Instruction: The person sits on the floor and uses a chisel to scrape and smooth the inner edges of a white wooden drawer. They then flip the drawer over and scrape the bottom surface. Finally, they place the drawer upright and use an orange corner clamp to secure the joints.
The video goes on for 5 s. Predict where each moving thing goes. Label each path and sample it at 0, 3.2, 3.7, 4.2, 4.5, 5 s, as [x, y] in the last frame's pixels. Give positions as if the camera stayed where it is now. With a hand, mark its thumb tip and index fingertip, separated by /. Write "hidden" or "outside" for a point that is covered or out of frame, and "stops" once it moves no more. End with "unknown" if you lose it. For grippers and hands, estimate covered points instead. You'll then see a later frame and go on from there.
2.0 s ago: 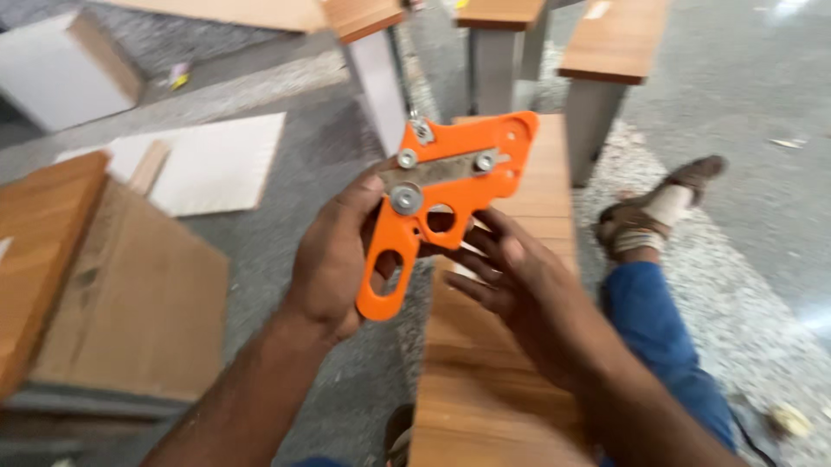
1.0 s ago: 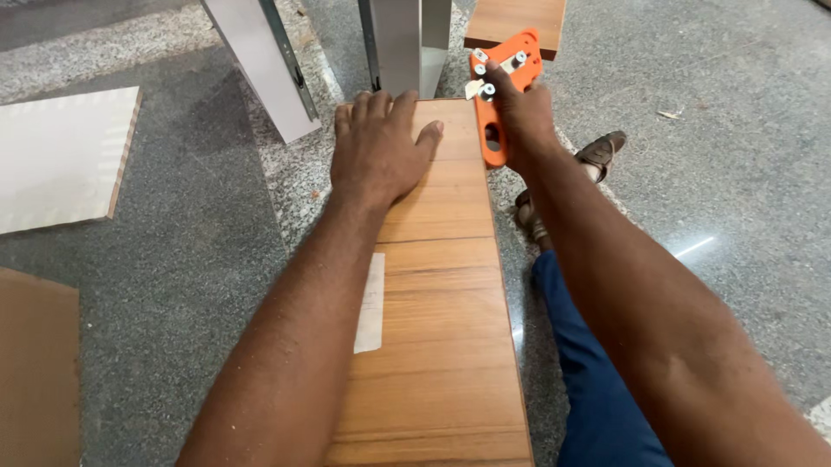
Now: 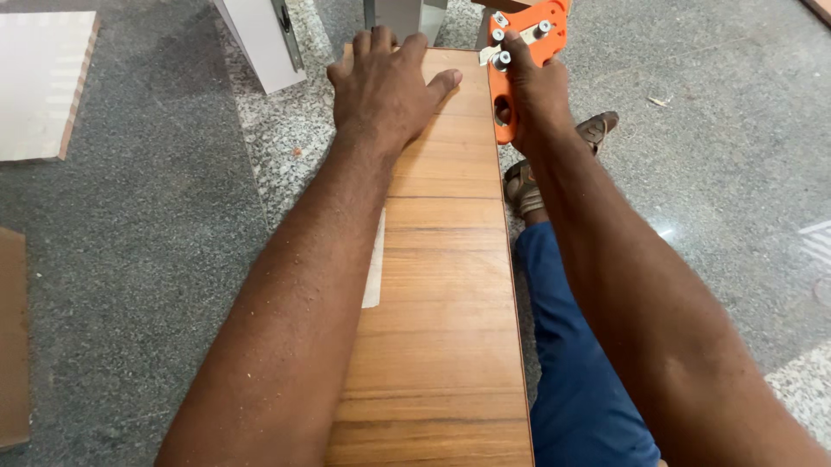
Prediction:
orange edge trimmer: [518, 54] outside outside outside outside [588, 209]
white drawer with wood-grain front: [428, 259] hidden hidden [481, 300] [480, 286] [315, 235]
right hand: [508, 32]/[512, 53] outside/[586, 453] outside outside outside/[654, 428] [579, 193]/[558, 211]

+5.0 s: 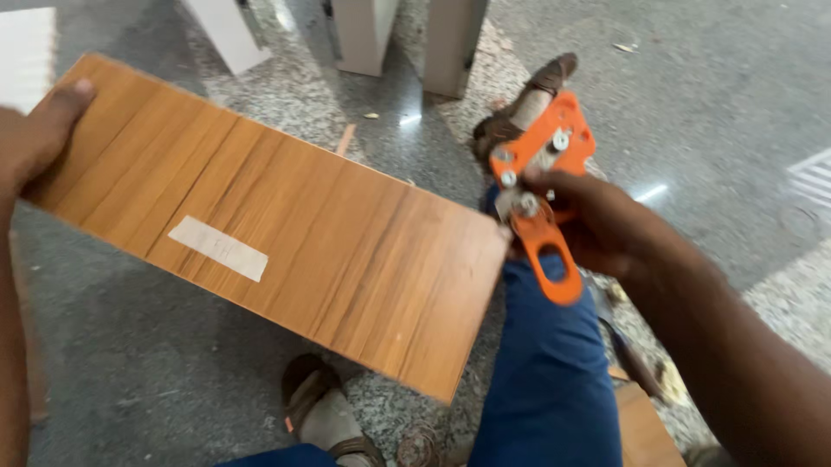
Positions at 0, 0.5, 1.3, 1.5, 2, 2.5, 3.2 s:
orange edge trimmer: [543, 188] [479, 120] [461, 102] [461, 106] [462, 109] [487, 132] [501, 157]
white drawer with wood-grain front: [273, 223] [240, 214] [225, 217] [226, 218] [218, 220] [210, 222] [223, 222]
left hand: [91, 85]/[67, 124] [168, 149]/[129, 102] [378, 144]/[338, 159] [378, 146]/[335, 163] [377, 149]/[334, 163] [376, 153]/[322, 170] [382, 157]/[333, 171]
right hand: [533, 173]/[515, 191] [471, 101]/[463, 122] [453, 82]/[448, 99] [447, 91]/[444, 106] [445, 98]/[452, 112] [476, 111]/[475, 131] [489, 137]/[488, 144]

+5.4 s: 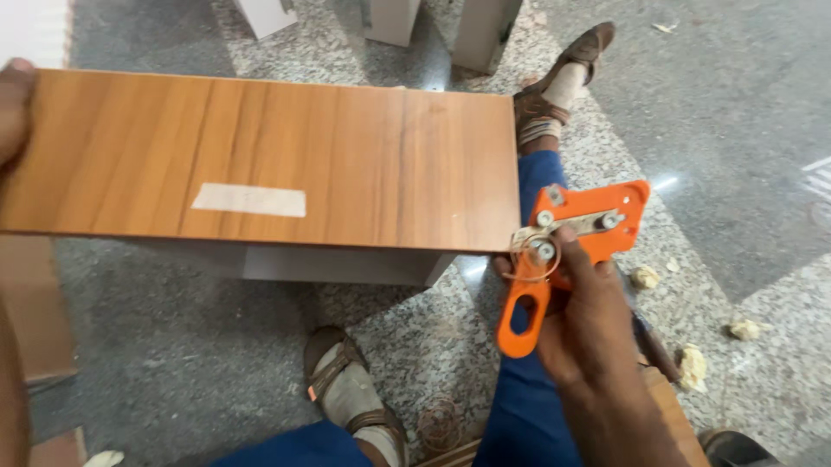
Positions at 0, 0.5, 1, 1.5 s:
orange edge trimmer: [565, 249] outside outside outside
white drawer with wood-grain front: [266, 162] [240, 88] [274, 149] [303, 128]
left hand: [61, 70]/[45, 92] outside [103, 288]/[127, 288] [223, 129]/[161, 51]
right hand: [569, 229]/[551, 223] outside outside outside

